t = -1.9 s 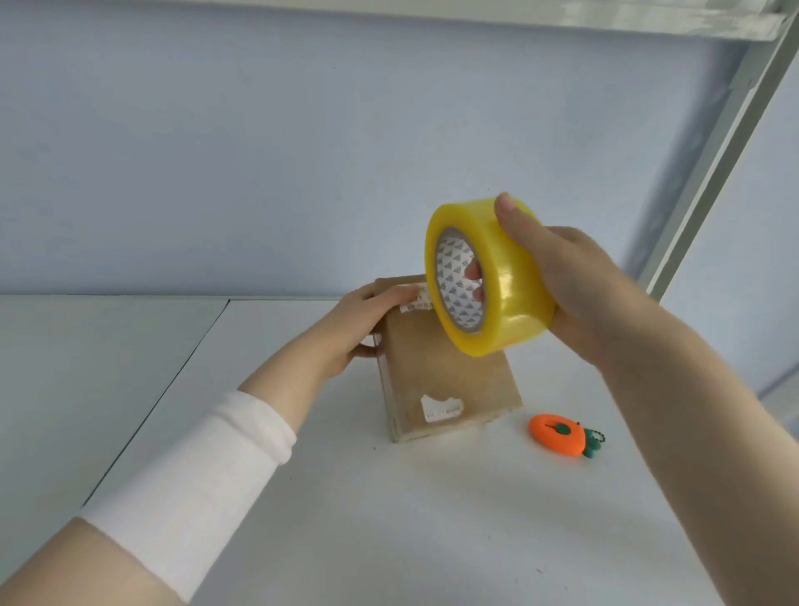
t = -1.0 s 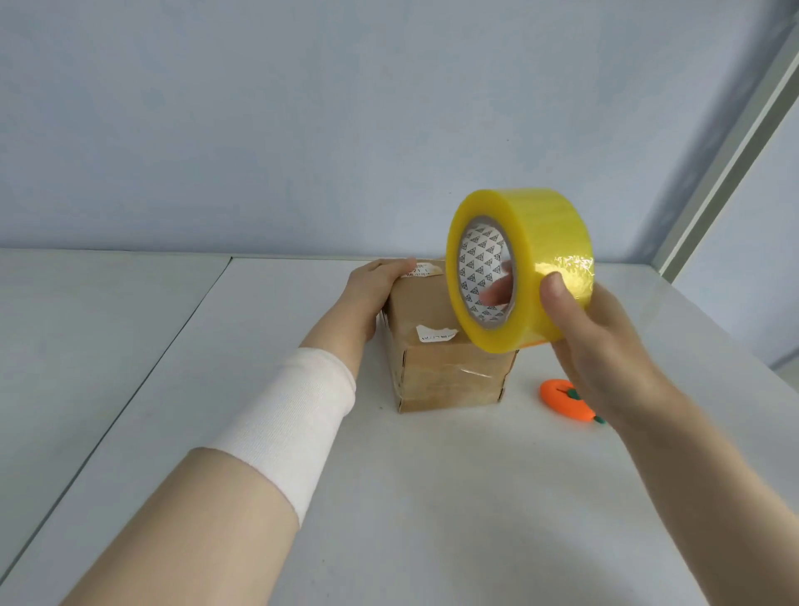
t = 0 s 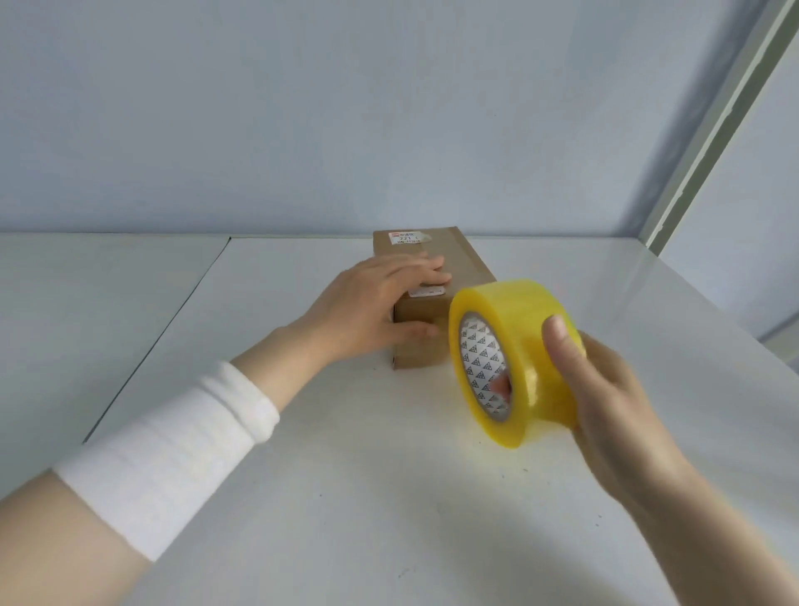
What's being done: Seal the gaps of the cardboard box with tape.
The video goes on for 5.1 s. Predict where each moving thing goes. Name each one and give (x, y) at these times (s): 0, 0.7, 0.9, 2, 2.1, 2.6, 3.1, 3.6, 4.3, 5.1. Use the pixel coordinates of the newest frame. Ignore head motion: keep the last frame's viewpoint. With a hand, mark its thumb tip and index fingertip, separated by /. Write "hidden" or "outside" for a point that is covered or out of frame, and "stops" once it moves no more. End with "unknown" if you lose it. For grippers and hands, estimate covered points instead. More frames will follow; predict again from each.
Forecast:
brown cardboard box: (432, 297) (430, 272) (430, 271) (430, 268) (432, 268) (431, 270) (437, 266) (431, 320) (427, 326) (423, 317)
yellow tape roll: (516, 362) (468, 133) (473, 132) (511, 288) (515, 294) (525, 314) (514, 339) (510, 242) (505, 245) (549, 403)
left hand: (440, 324)/(446, 268) (443, 243)/(427, 187) (439, 240)/(429, 188) (451, 254)/(433, 189) (455, 256)/(433, 199) (456, 252)/(428, 203) (452, 251)/(453, 184) (414, 231)/(427, 228) (405, 238)/(408, 234) (413, 216)/(409, 216)
right hand: (556, 324)/(488, 340) (459, 134)/(452, 144) (481, 112)/(462, 135) (513, 310)/(485, 316) (518, 318)/(491, 322) (518, 323)/(502, 331) (510, 319)/(491, 338) (521, 130)/(501, 207) (538, 199)/(486, 238) (557, 385)/(522, 404)

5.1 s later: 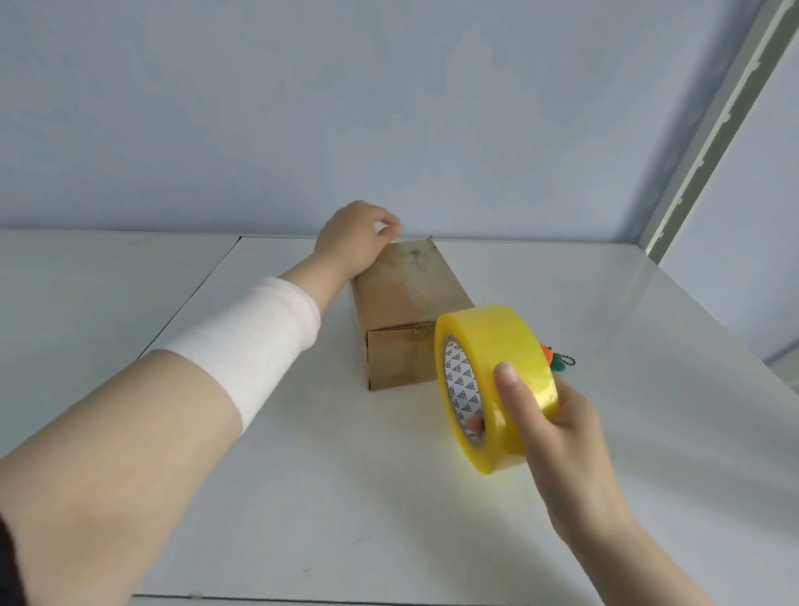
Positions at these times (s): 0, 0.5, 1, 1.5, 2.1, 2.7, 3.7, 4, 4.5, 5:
brown cardboard box: (409, 314) (400, 293) (405, 291) (408, 289) (410, 288) (405, 285) (411, 308) (410, 310) (404, 309) (411, 299)
yellow tape roll: (496, 387) (463, 355) (478, 375) (536, 252) (470, 153) (481, 311) (424, 196) (439, 224) (466, 275) (464, 377)
left hand: (399, 218)/(398, 217) (442, 263)/(451, 250) (415, 315)/(429, 264) (427, 239)/(419, 235) (434, 266)/(421, 205) (416, 270)/(409, 191) (391, 228)/(387, 241) (394, 234)/(388, 245) (396, 233)/(387, 241) (413, 348)/(421, 278)
right hand: (499, 369)/(475, 389) (459, 337)/(444, 359) (486, 337)/(455, 364) (552, 223)/(516, 228) (465, 131)/(440, 171) (475, 293)/(463, 316) (413, 172)/(408, 191) (437, 193)/(419, 222) (486, 247)/(450, 272) (478, 347)/(452, 356)

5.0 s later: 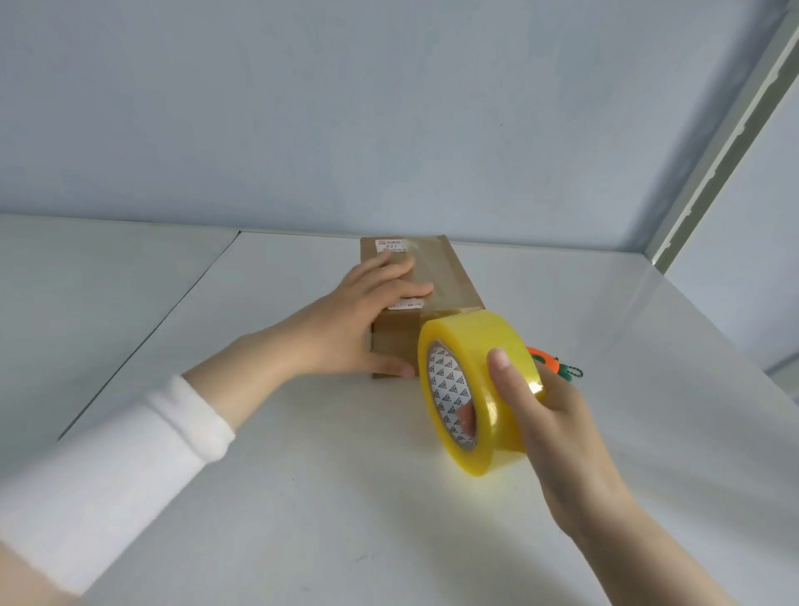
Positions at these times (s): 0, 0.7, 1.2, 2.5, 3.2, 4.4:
brown cardboard box: (421, 304) (449, 273) (446, 264) (426, 305) (412, 314) (422, 307)
yellow tape roll: (479, 391) (510, 158) (510, 159) (519, 222) (491, 248) (498, 392)
left hand: (422, 355)/(431, 283) (450, 306)/(435, 184) (442, 252)/(436, 196) (415, 202)/(401, 221) (412, 240)/(405, 243) (474, 279)/(462, 238)
right hand: (498, 361)/(465, 368) (521, 76)/(477, 133) (529, 117)/(489, 152) (531, 124)/(502, 194) (512, 192)/(470, 243) (504, 350)/(470, 361)

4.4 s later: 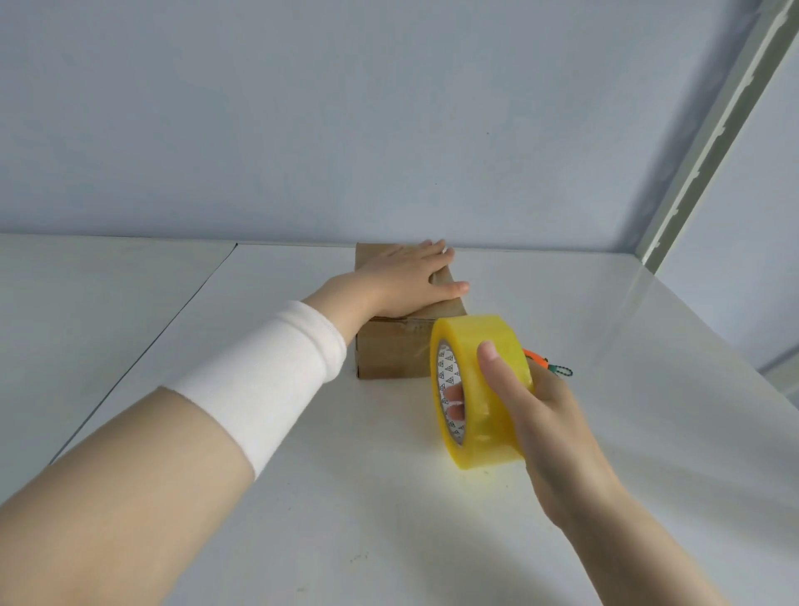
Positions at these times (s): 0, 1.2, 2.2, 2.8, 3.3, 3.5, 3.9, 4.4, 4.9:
brown cardboard box: (408, 312) (446, 284) stops
yellow tape roll: (481, 391) (479, 423) (477, 411) (473, 405) (475, 411) (477, 411) (473, 405) (476, 415) (478, 412)
orange carrot-shaped cutter: (536, 360) (536, 360) (491, 312) (490, 287) (489, 280) (502, 302) (502, 286) (488, 311) (519, 297)
left hand: (462, 284)/(450, 245) (447, 323)/(446, 351) (445, 336)/(451, 338) (464, 324)/(465, 336) (447, 336)/(457, 340) (453, 334)/(458, 342) (462, 329)/(467, 339) (465, 333)/(466, 342) (457, 332)/(464, 342)
right hand: (483, 351)/(455, 363) (492, 366)/(435, 390) (465, 318)/(474, 293) (472, 294)/(481, 276) (474, 292)/(475, 270) (477, 308)/(471, 291) (481, 294)/(477, 277) (460, 328)/(451, 310) (490, 299)/(494, 283)

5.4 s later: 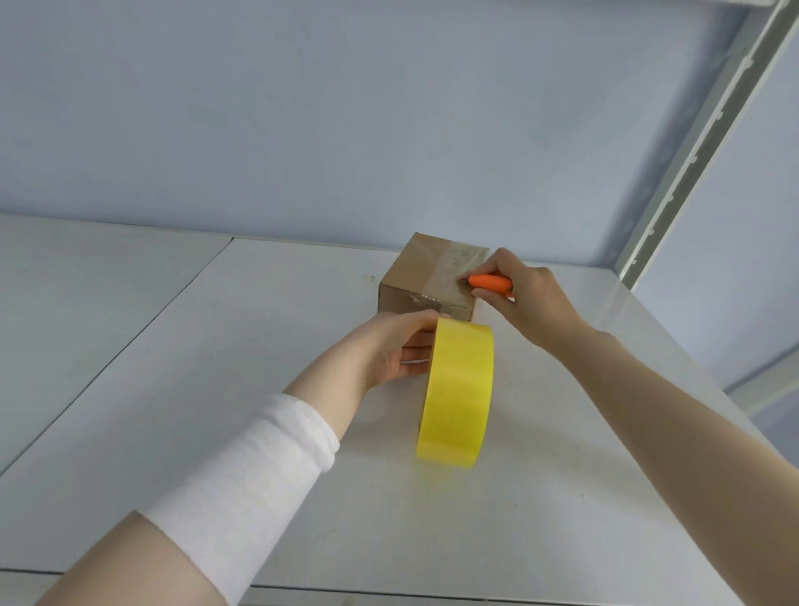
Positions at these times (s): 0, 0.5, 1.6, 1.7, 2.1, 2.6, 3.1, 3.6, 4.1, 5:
yellow tape roll: (456, 392) (463, 387) (470, 392) (469, 392) (469, 392) (469, 390) (440, 384) (298, 341) (295, 330) (305, 326)
orange carrot-shaped cutter: (492, 284) (483, 281) (479, 304) (478, 304) (487, 307) (521, 299) (491, 266) (357, 253) (364, 254) (367, 252)
left hand: (451, 319)/(453, 328) (449, 320)/(455, 337) (446, 323)/(449, 330) (446, 322)/(449, 329) (447, 322)/(452, 330) (448, 323)/(452, 329) (426, 297)/(426, 306) (297, 260)/(294, 264) (314, 272)/(303, 257) (331, 274)/(285, 237)
right hand: (474, 293)/(475, 278) (471, 288)/(472, 276) (450, 313)/(445, 291) (448, 313)/(444, 291) (458, 315)/(450, 292) (488, 305)/(490, 288) (460, 262)/(468, 255) (314, 233)/(310, 233) (305, 250)/(303, 226) (315, 227)/(316, 211)

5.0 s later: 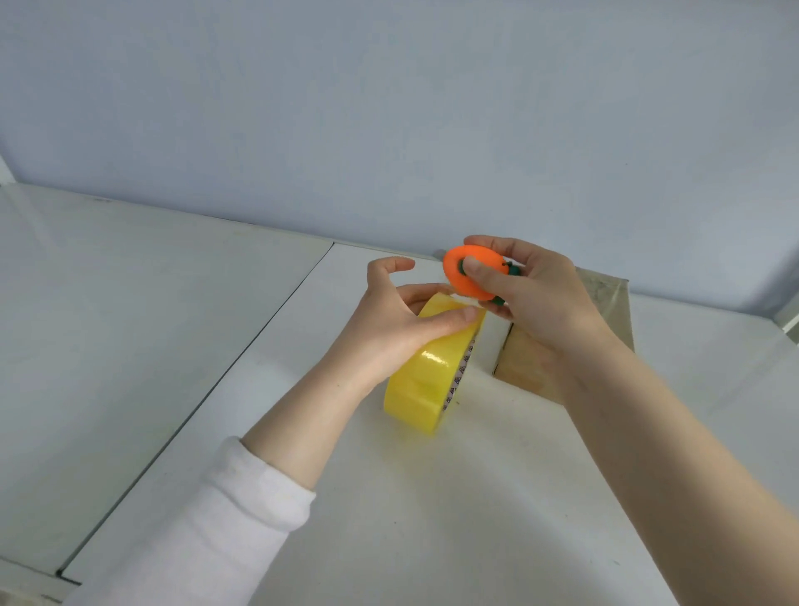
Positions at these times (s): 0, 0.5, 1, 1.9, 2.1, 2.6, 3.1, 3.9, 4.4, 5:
brown cardboard box: (568, 335) (568, 335) (580, 338) (659, 383) (647, 381) (645, 378) (627, 374) (673, 402) stops
yellow tape roll: (433, 364) (437, 359) (472, 305) stops
orange carrot-shaped cutter: (478, 272) (470, 298) stops
left hand: (477, 311)/(419, 260) (480, 300)/(464, 253) (620, 351)/(608, 294) (681, 410)/(680, 362) (653, 391)/(664, 367) (683, 380)/(674, 342) (639, 314)/(631, 287) (581, 322)/(559, 304) (668, 259)/(652, 207) (641, 344)/(592, 307)
right hand: (462, 255)/(465, 236) (504, 243)/(496, 282) (592, 374)/(593, 322) (719, 381)/(703, 369) (707, 393)/(697, 376) (686, 360)/(660, 322) (649, 325)/(644, 291) outside/(772, 362) (797, 299)/(778, 270) (744, 369)/(713, 354)

